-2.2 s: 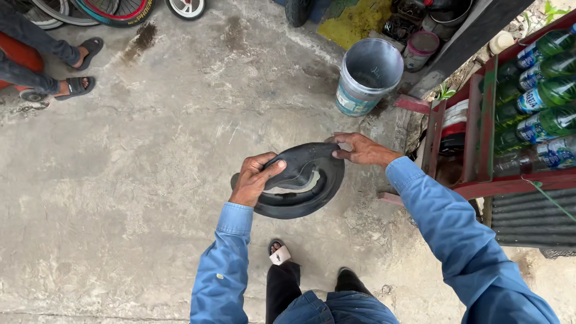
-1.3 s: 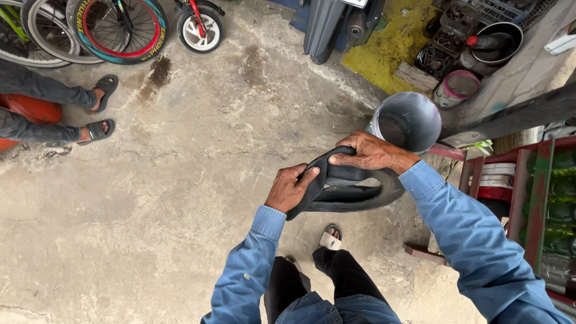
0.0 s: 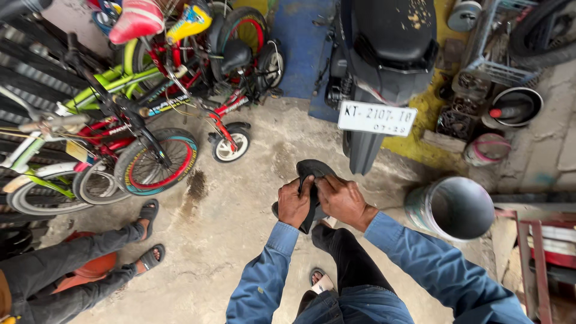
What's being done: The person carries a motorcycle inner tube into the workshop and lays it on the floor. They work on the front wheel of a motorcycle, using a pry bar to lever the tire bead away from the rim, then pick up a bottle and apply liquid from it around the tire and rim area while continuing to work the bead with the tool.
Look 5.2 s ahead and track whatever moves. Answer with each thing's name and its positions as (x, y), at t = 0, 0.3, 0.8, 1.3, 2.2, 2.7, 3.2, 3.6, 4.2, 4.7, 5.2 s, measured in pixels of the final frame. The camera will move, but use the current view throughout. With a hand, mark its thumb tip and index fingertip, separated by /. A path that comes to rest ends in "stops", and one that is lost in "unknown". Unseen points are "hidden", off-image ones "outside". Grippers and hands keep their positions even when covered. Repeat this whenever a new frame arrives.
black rubber inner tube: (312, 184) (296, 142) (283, 63) outside outside outside outside outside outside outside outside
left hand: (311, 174)/(306, 188) (282, 138)/(278, 156) (278, 45)/(274, 62) outside outside outside outside outside outside outside outside
right hand: (322, 187)/(322, 182) (295, 153)/(293, 144) (291, 57)/(287, 44) outside (343, 9)/(349, 7) (367, 25)/(376, 30) (364, 20)/(372, 22) outside outside outside outside

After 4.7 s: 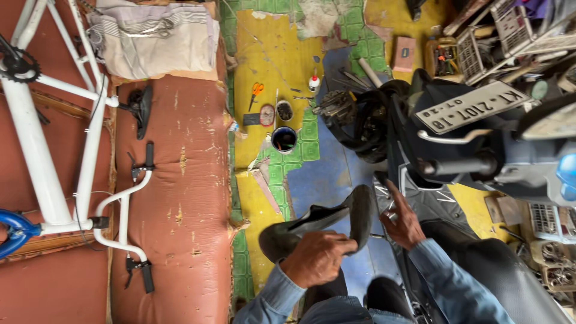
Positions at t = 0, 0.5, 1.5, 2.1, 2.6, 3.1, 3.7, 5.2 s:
black rubber inner tube: (320, 225) (301, 189) (279, 30) outside outside outside outside (393, 34)
left hand: (339, 252)/(352, 250) (260, 174)/(257, 164) outside outside outside outside outside (393, 7)/(403, 13)
right hand: (382, 216)/(390, 184) (334, 168)/(334, 161) outside outside outside outside outside (317, 40)/(316, 51)

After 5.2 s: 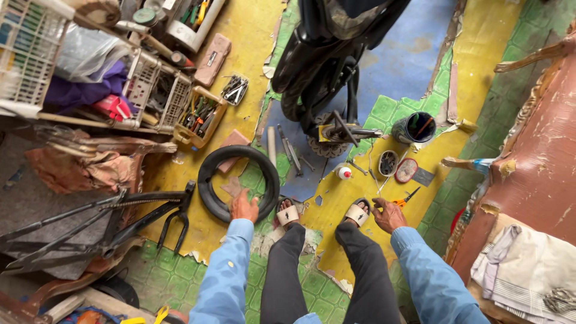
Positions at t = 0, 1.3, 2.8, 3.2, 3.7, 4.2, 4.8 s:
white bottle with red cap: (344, 172) (343, 177) (341, 177) (339, 178) (339, 176) (353, 180) (349, 182)
metal tube patch press with T-handle bar: (338, 133) (338, 133) (346, 140) (343, 140) (348, 136) (351, 134) (345, 135)
left hand: (259, 194)/(249, 182) (319, 157)/(316, 149) (337, 131)/(335, 134) (338, 127)/(336, 129) (340, 121)/(339, 124) (343, 122)/(343, 122) (338, 131)/(339, 118)
right hand: (370, 205)/(371, 195) (338, 183)/(344, 168) (336, 180)/(339, 179) (335, 179)/(338, 181) (335, 180)/(339, 173) (345, 182)/(355, 174) (364, 150)/(366, 148)

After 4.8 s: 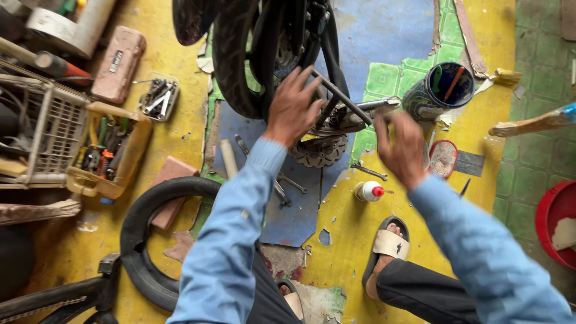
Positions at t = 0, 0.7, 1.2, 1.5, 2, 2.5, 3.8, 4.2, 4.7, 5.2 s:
metal tube patch press with T-handle bar: (337, 112) (327, 115) stops
left hand: (324, 101)/(319, 76) (207, 141)/(230, 138) (212, 142)/(234, 140) (218, 142)/(239, 139) (221, 142)/(240, 140) (223, 141)/(241, 140) (227, 140)/(244, 139) stops
right hand: (379, 124)/(381, 121) (329, 94)/(341, 103) (325, 92)/(337, 101) (323, 93)/(336, 101) (325, 94)/(335, 100) (324, 94)/(336, 102) (324, 93)/(338, 102) stops

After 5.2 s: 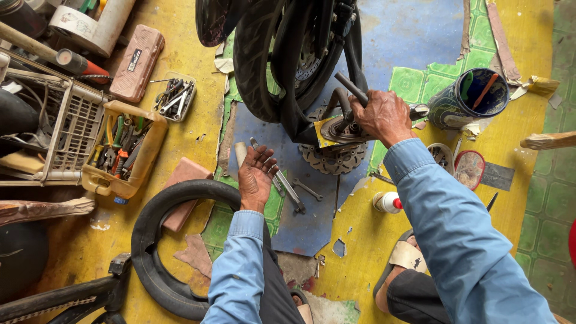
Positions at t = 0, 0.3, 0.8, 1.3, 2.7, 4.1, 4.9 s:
left hand: (248, 147)/(264, 146) (248, 147)/(264, 146) (248, 147)/(264, 146) (247, 146)/(263, 145) (251, 144)/(265, 144) (253, 141)/(266, 141) (106, 233)/(79, 263)
right hand: (352, 100)/(364, 107) (351, 99)/(363, 107) (350, 98)/(364, 107) (345, 100)/(362, 106) (342, 101)/(364, 106) stops

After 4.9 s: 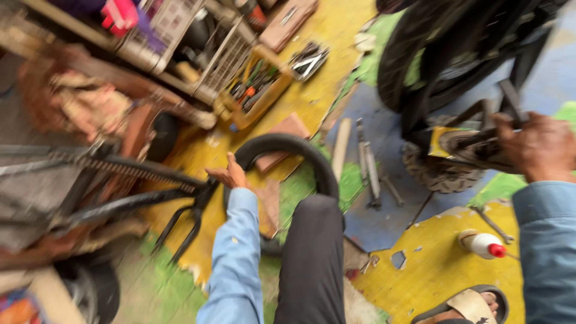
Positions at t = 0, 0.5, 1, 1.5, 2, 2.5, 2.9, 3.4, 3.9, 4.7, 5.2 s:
metal tube patch press with T-handle bar: (477, 140) (475, 139) (477, 137) (477, 138) (488, 150) (485, 155) (484, 157) (484, 156) (485, 155) (484, 153) (491, 144)
left hand: (226, 150)/(201, 163) (154, 152)/(104, 171) (137, 155)/(113, 167) (427, 134)/(421, 106) (551, 110)/(518, 113) (551, 114)/(505, 122) (551, 117)/(503, 125) (553, 117)/(507, 123) (547, 115)/(502, 124) (518, 125)/(528, 94) (498, 140)/(510, 105)
right hand: (488, 121)/(510, 131) (494, 117)/(514, 130) (492, 113)/(513, 128) (491, 121)/(517, 133) (504, 136)/(513, 134) (501, 141)/(509, 144) (502, 144)/(513, 149) (504, 140)/(511, 148) (497, 138)/(509, 145) (500, 135)/(509, 137) (492, 136)/(510, 141)

